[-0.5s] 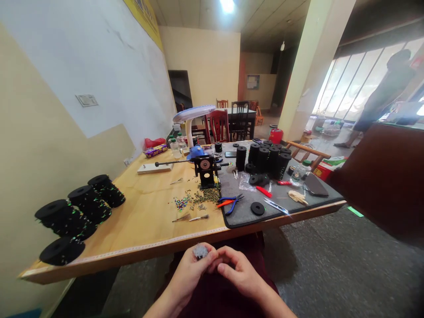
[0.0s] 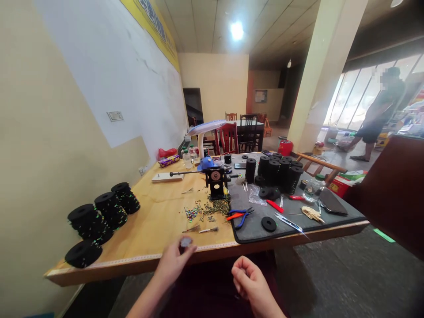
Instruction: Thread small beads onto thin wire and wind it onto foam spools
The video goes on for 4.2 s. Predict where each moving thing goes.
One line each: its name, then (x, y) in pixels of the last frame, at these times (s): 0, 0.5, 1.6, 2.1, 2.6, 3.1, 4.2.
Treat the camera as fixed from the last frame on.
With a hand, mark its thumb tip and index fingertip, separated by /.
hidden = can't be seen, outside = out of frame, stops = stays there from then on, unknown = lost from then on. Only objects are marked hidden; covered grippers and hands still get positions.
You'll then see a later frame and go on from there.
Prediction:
gray tufted bundle on a wire stem: (185, 243) (168, 231) stops
silver thread snips: (289, 223) (289, 223) (285, 222) (274, 235) (232, 273) (233, 269) (286, 221)
thin line with small beads: hidden hidden hidden (231, 276) (229, 279) (231, 281) (222, 277)
left hand: (196, 245)/(192, 244) (200, 244)/(199, 243) (230, 266)/(228, 276) (232, 267)/(228, 276) (231, 268)/(228, 279) (231, 274)/(230, 284) (218, 251)/(214, 259)
right hand: (231, 266)/(236, 274) (233, 259)/(235, 268) (289, 229)/(287, 226) (275, 241)/(276, 243) (237, 275)/(235, 289) (236, 272)/(236, 286) (262, 232)/(261, 229)

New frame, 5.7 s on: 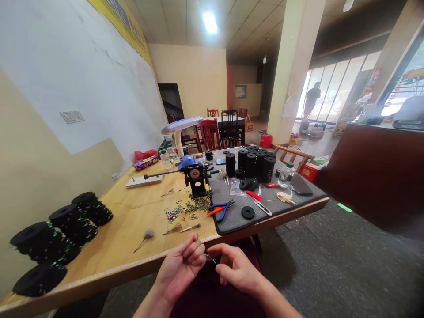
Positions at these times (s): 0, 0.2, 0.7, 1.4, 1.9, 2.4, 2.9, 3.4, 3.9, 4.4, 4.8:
right hand: (217, 269)/(208, 255) (212, 262)/(211, 266) (220, 261)/(219, 267) (214, 261)/(211, 266) (216, 263)/(214, 269) (208, 259)/(208, 263) (212, 264)/(211, 269) (208, 261)/(209, 266) (213, 264)/(214, 270) (209, 258)/(209, 257) (212, 259)/(213, 266)

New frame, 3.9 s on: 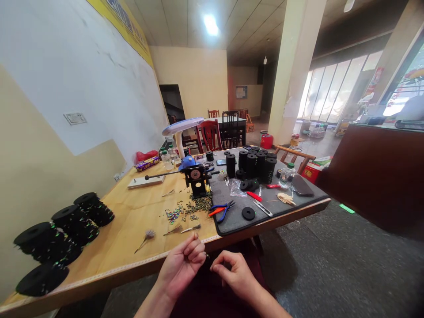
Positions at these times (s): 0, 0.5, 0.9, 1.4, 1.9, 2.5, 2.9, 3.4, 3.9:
left hand: (194, 236)/(192, 238) (196, 237)/(195, 240) (192, 234)/(189, 239) (195, 236)/(193, 239) (198, 237)/(195, 243) (196, 235)/(192, 242) (200, 234)/(193, 245) (201, 235)/(196, 246) (200, 234)/(192, 246)
right hand: (213, 265)/(214, 271) (210, 259)/(209, 258) (212, 260)/(213, 267) (213, 263)/(212, 267) (211, 256)/(211, 261) (214, 260)/(212, 266) (212, 260)/(211, 261) (209, 258)/(211, 264) (212, 260)/(216, 266)

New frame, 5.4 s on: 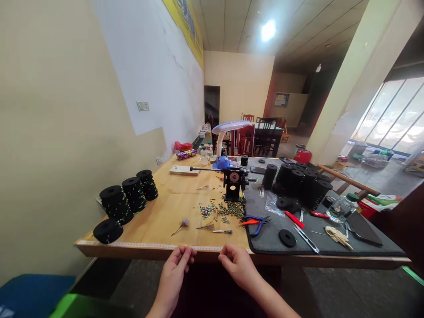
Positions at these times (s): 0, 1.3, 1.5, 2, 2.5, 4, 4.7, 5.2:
left hand: (192, 248)/(192, 252) (197, 269)/(203, 258) (198, 269)/(202, 255) (198, 268)/(204, 249) (203, 267)/(205, 249) (245, 249)/(239, 257) (251, 250)/(243, 257) (254, 250)/(246, 257)
right hand: (222, 257)/(222, 262) (210, 246)/(210, 250) (210, 247)/(210, 251) (218, 248)/(215, 251) (229, 248)/(227, 251) (262, 263)/(257, 268) (267, 264)/(252, 260) (260, 266)/(254, 269)

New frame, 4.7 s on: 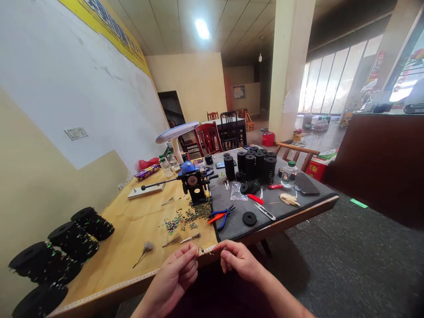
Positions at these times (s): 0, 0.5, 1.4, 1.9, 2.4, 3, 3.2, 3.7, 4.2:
right hand: (220, 252)/(213, 254) (214, 257)/(214, 261) (218, 255)/(212, 247) (214, 251)/(210, 254) (210, 256)/(211, 259) (217, 256)/(219, 260) (219, 255)/(217, 257) (212, 254)/(211, 255) (211, 255)/(211, 254)

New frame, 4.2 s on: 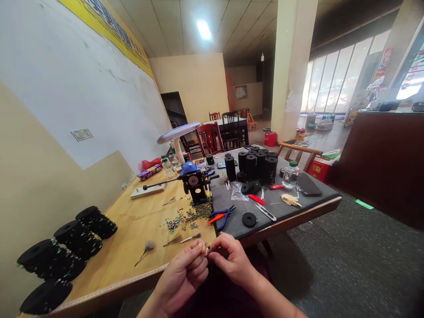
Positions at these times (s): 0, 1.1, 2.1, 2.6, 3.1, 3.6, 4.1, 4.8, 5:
right hand: (210, 255)/(210, 255) (213, 257)/(211, 253) (210, 257)/(209, 254) (213, 257)/(213, 262) (210, 258)/(209, 254) (211, 254)/(212, 263) (211, 260)/(210, 258) (213, 255)/(212, 262) (214, 257)/(213, 265)

